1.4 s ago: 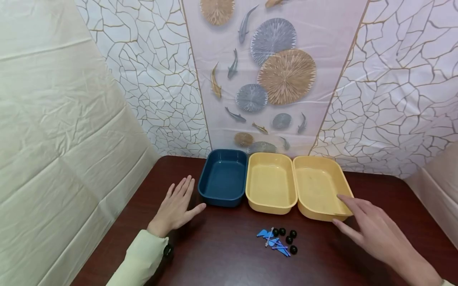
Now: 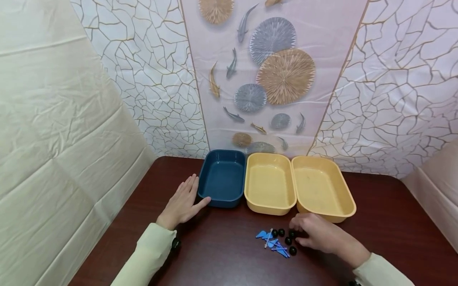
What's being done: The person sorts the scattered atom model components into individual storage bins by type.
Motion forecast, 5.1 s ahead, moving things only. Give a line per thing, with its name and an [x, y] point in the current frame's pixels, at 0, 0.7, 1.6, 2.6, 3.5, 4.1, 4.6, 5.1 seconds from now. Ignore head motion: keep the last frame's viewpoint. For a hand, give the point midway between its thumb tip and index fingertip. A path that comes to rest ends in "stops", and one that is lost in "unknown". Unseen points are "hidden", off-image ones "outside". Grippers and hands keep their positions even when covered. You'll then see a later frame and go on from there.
black atom ball: [293, 234] [293, 232] [286, 201] [242, 175] [226, 183] [217, 189] stops
right hand: [297, 234] [296, 232] [291, 203] [249, 179] [230, 186] [244, 178] [269, 184] [294, 207]

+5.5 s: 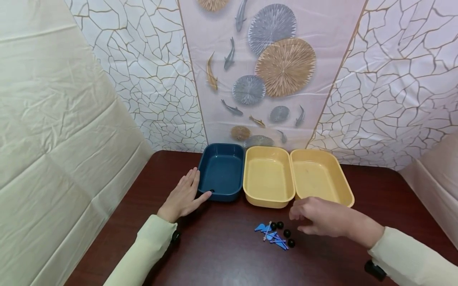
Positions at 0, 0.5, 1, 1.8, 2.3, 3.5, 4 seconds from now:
black atom ball: [291, 243] [291, 243] [291, 245] [284, 216] [265, 195] [227, 179] [225, 184]
right hand: [297, 224] [297, 241] [297, 247] [291, 218] [271, 198] [230, 181] [235, 176]

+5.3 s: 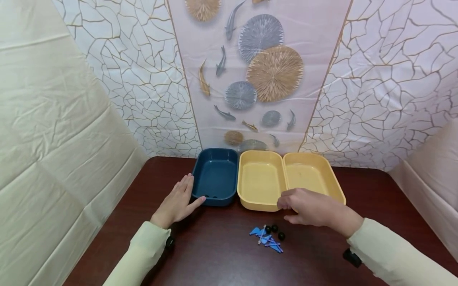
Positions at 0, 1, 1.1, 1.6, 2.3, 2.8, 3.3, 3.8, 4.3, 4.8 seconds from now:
black atom ball: [281, 236] [281, 238] [281, 237] [281, 222] [264, 190] [247, 178] [232, 179] [222, 183] [221, 195] [221, 195]
right hand: [286, 214] [286, 239] [286, 238] [286, 224] [268, 193] [253, 181] [236, 181] [226, 184] [234, 181] [254, 192]

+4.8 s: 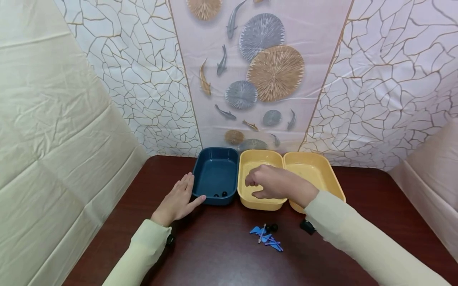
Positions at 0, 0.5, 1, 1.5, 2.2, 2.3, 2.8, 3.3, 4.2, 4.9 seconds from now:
black atom ball: [274, 227] [274, 227] [274, 227] [274, 227] [277, 220] [277, 216] [266, 196] [247, 179] [222, 178] [208, 181]
right hand: [254, 191] [272, 211] [278, 223] [279, 227] [283, 221] [283, 218] [272, 199] [255, 182] [228, 181] [240, 175]

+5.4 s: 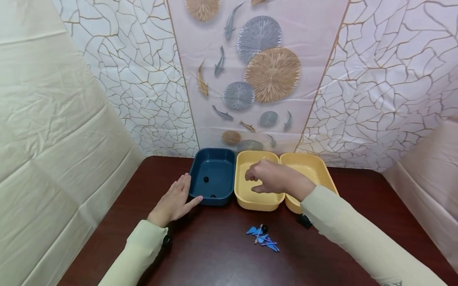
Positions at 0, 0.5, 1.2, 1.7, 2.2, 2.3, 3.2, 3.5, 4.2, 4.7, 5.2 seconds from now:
black atom ball: [264, 229] [264, 229] [264, 229] [264, 229] [263, 225] [263, 222] [253, 194] [244, 186] [224, 180] [222, 191] [222, 191]
right hand: [254, 187] [268, 204] [268, 226] [268, 230] [268, 226] [269, 223] [258, 197] [251, 189] [229, 182] [224, 183] [235, 181]

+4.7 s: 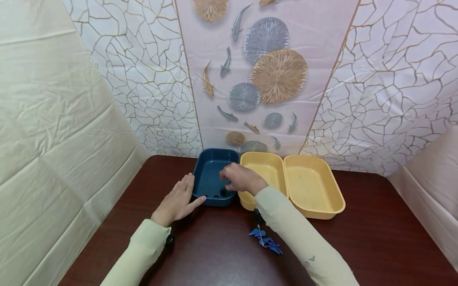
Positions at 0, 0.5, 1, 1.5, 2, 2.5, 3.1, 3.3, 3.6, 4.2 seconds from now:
thin purple bond stick: [272, 245] [272, 245] [272, 245] [272, 245] [272, 245] [272, 245] [272, 245] [271, 247] [272, 246] [276, 228]
right hand: [228, 183] [239, 182] [254, 193] [271, 209] [281, 229] [283, 241] [282, 245] [282, 246] [283, 243] [289, 226]

